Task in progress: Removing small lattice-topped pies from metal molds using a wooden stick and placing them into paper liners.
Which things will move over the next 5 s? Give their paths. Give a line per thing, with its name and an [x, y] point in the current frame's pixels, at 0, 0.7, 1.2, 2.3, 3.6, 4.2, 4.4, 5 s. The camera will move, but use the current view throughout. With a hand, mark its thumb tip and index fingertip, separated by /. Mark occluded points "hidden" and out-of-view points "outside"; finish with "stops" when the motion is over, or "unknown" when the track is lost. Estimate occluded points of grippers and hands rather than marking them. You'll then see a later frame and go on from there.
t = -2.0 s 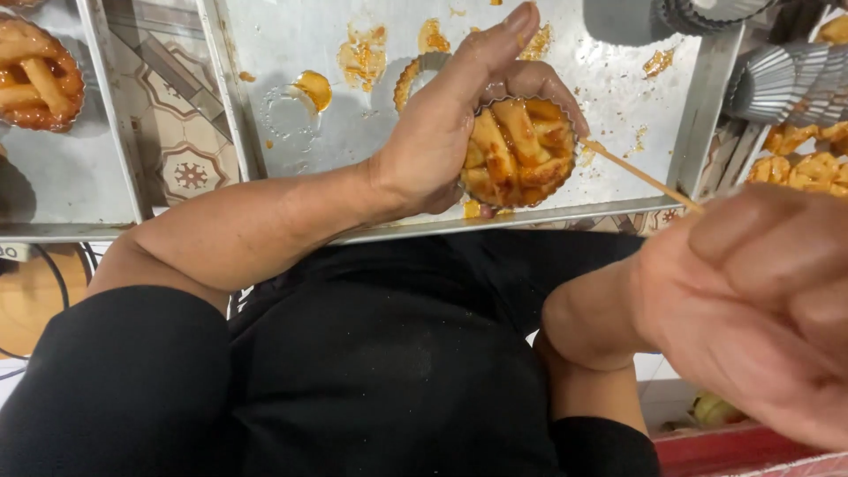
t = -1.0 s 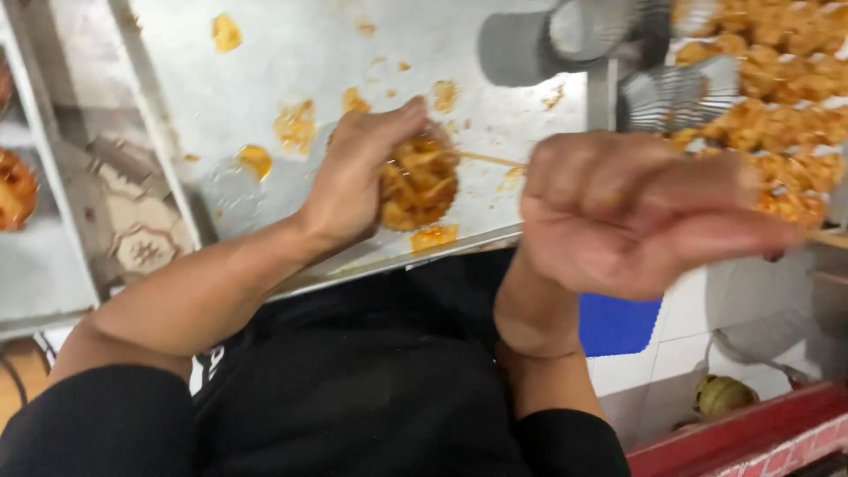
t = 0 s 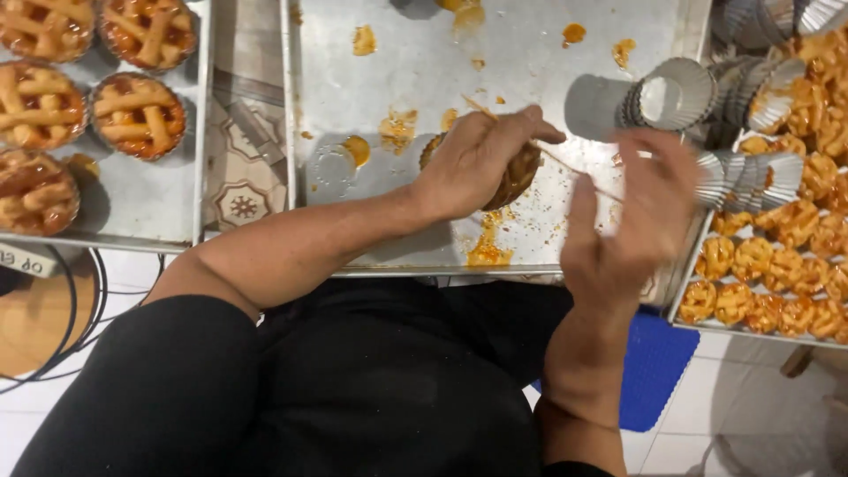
wooden stick: [563, 164] [631, 197] [596, 241] [577, 224] [627, 259] [577, 224] [569, 218] [562, 212]
golden lattice pie: [514, 175] [513, 223] [506, 214] [506, 219] [499, 196] stops
fluted metal mold: [514, 178] [513, 223] [506, 214] [506, 219] [499, 196] stops
left hand: [540, 114]/[563, 160] [544, 150]/[568, 232] [522, 129]/[542, 193] [535, 159]/[542, 215] [527, 142]/[551, 188] [524, 146]/[549, 196] [519, 155]/[542, 191] [528, 145]/[552, 196]
right hand: [569, 180]/[580, 158] [789, 355]/[742, 265] [772, 383]/[716, 362] [743, 346]/[698, 333] outside/[705, 375] [743, 359]/[690, 333] [717, 351]/[672, 328] [739, 292]/[670, 281]

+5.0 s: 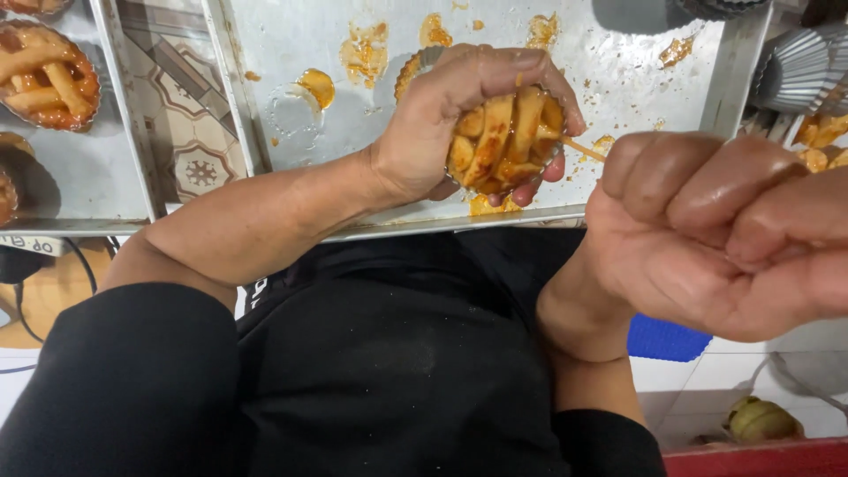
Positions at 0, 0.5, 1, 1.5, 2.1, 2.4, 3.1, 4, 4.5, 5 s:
wooden stick: [590, 152] [593, 157] [670, 195] [623, 158] [600, 137] [630, 154] [605, 143] [625, 143] [710, 215] [710, 215]
golden lattice pie: [505, 138] [506, 138] [505, 127] [505, 139] [510, 142] [508, 141] [506, 151] [520, 103] [564, 134] [606, 164]
fluted metal mold: [505, 138] [506, 138] [505, 127] [505, 139] [510, 140] [508, 141] [506, 148] [512, 98] [641, 145] [632, 86]
left hand: [537, 55]/[578, 127] [531, 58]/[569, 130] [528, 72]/[554, 134] [535, 83]/[551, 149] [539, 77]/[551, 134] [548, 90]/[557, 149] [537, 94]/[544, 156] [539, 61]/[545, 76] [668, 178]/[684, 98] [706, 9]/[695, 50]
right hand: outside/[750, 241] [842, 248]/[752, 253] [844, 393]/[787, 344] outside/[788, 314] outside/[751, 250] outside/[807, 309] outside/[743, 268] [599, 109]/[576, 93] [638, 96]/[597, 112] [660, 144]/[571, 139]

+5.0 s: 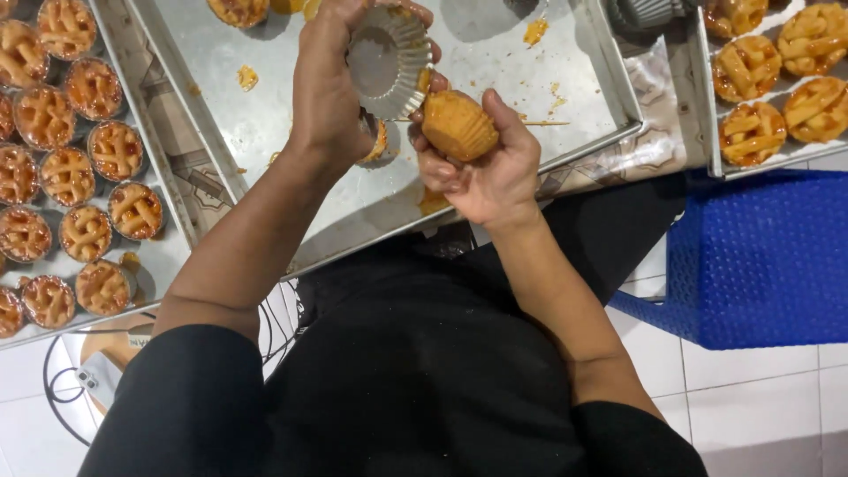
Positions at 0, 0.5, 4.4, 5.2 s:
wooden stick: [527, 123] [527, 123] [448, 36] [375, 19]
fluted metal mold: [386, 61] [362, 61] [361, 154] [361, 154]
lattice pie with browned strip: [238, 8] [238, 8] hidden [254, 29]
fluted metal mold: [238, 13] [238, 13] hidden [275, 40]
left hand: outside/[422, 22] [337, 10]/[378, 17] outside outside
right hand: [489, 93]/[421, 119] [492, 148]/[467, 81] [463, 66]/[463, 76] [397, 55]/[380, 47]

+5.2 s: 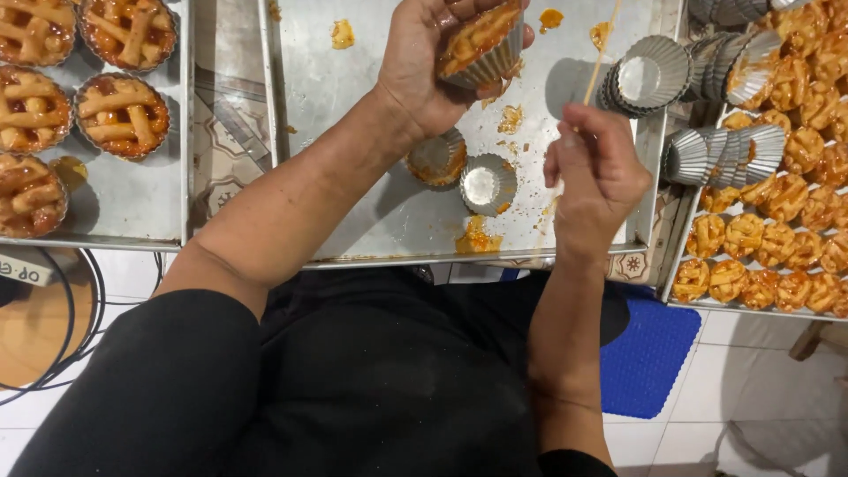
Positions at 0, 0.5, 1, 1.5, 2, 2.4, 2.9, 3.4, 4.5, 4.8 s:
wooden stick: [587, 98] [555, 85] [577, 128] [653, 121] [631, 134] [596, 116] [580, 122] [662, 161] [601, 129] [588, 141]
lattice pie with browned strip: [480, 38] [490, 67] [491, 51] [501, 102] [507, 132] [503, 138] [509, 155] [504, 155] [535, 145] [521, 144]
fluted metal mold: [490, 60] [498, 88] [494, 71] [501, 102] [507, 132] [503, 137] [509, 155] [504, 155] [533, 145] [523, 144]
left hand: outside/[515, 6] [481, 6]/[530, 31] [452, 10]/[506, 23] [474, 18]/[544, 63] [516, 43]/[548, 103] [529, 60]/[550, 124] [544, 89]/[552, 140] [540, 106]/[556, 152] [539, 97]/[579, 118] [537, 80]/[567, 105]
right hand: [569, 128]/[564, 116] [539, 104]/[533, 106] [565, 130]/[589, 101] [659, 108]/[708, 81] [822, 156]/[772, 178] [788, 149]/[746, 164] [748, 118]/[724, 142] [791, 242]/[757, 241] [774, 128]/[717, 146] [775, 155]/[713, 168]

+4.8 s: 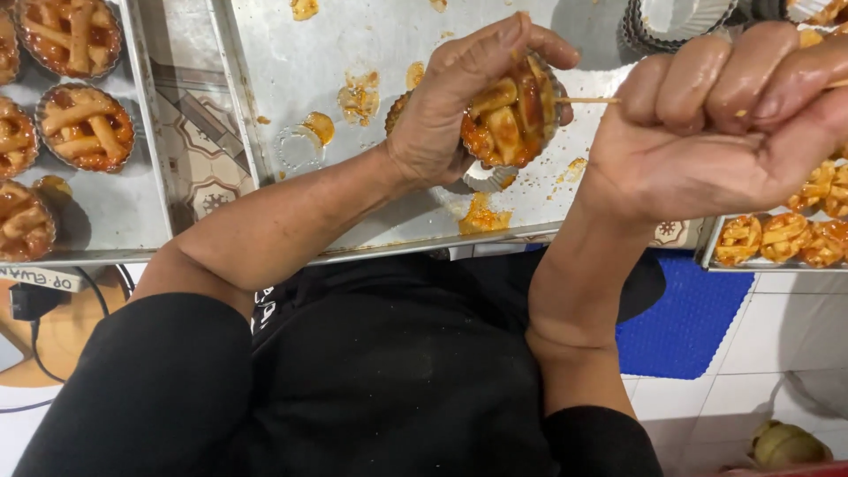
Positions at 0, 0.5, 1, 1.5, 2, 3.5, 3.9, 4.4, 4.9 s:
wooden stick: [596, 101] [584, 120] [602, 143] [576, 129] [563, 128] [579, 118] [600, 118] [629, 155] [617, 146]
lattice pie with browned strip: [510, 114] [495, 128] [491, 149] [489, 155] [487, 154] [504, 159] [517, 154] [511, 141] [507, 151]
fluted metal mold: [513, 114] [497, 128] [494, 149] [492, 155] [488, 154] [504, 159] [517, 154] [511, 141] [507, 151]
left hand: [519, 31]/[567, 57] [492, 14]/[569, 93] [519, 36]/[553, 154] [517, 30]/[550, 164] [520, 42]/[546, 156] [555, 82]/[568, 162] [554, 101]/[586, 130] [536, 47]/[576, 133] [540, 65]/[562, 150]
right hand: outside/[764, 121] [841, 229]/[751, 205] outside/[772, 288] [817, 242]/[764, 232] [804, 262]/[719, 239] [826, 181]/[727, 172] [834, 117]/[764, 151] outside/[786, 279] outside/[790, 276]

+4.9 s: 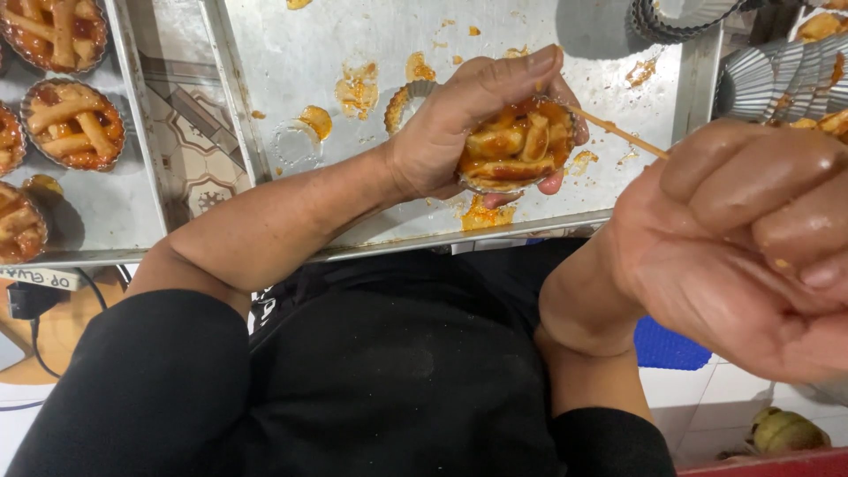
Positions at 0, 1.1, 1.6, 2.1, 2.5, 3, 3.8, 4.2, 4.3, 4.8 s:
wooden stick: [633, 139] [651, 185] [642, 184] [638, 179] [613, 136] [609, 122] [581, 47] [626, 90] stops
lattice pie with browned strip: [517, 144] [518, 162] [516, 169] [517, 172] [515, 157] [523, 130] [527, 109] [545, 124] [536, 114] [572, 128]
fluted metal mold: [517, 144] [518, 156] [516, 164] [517, 164] [515, 153] [523, 130] [522, 71] [546, 117] [537, 88] [485, 37]
left hand: [553, 52]/[574, 143] [556, 114]/[580, 148] [558, 127]/[588, 156] [563, 141]/[587, 159] [556, 120]/[578, 146] [556, 60]/[567, 108] [541, 67]/[564, 74] [574, 131]/[576, 94] [568, 110]/[577, 54] outside/[511, 2]
right hand: outside/[817, 277] outside/[811, 339] outside/[805, 348] outside/[820, 319] outside/[780, 218] outside/[750, 177] [627, 71]/[604, 83] [515, 159]/[555, 76] [506, 146]/[551, 77] [563, 158]/[596, 106]

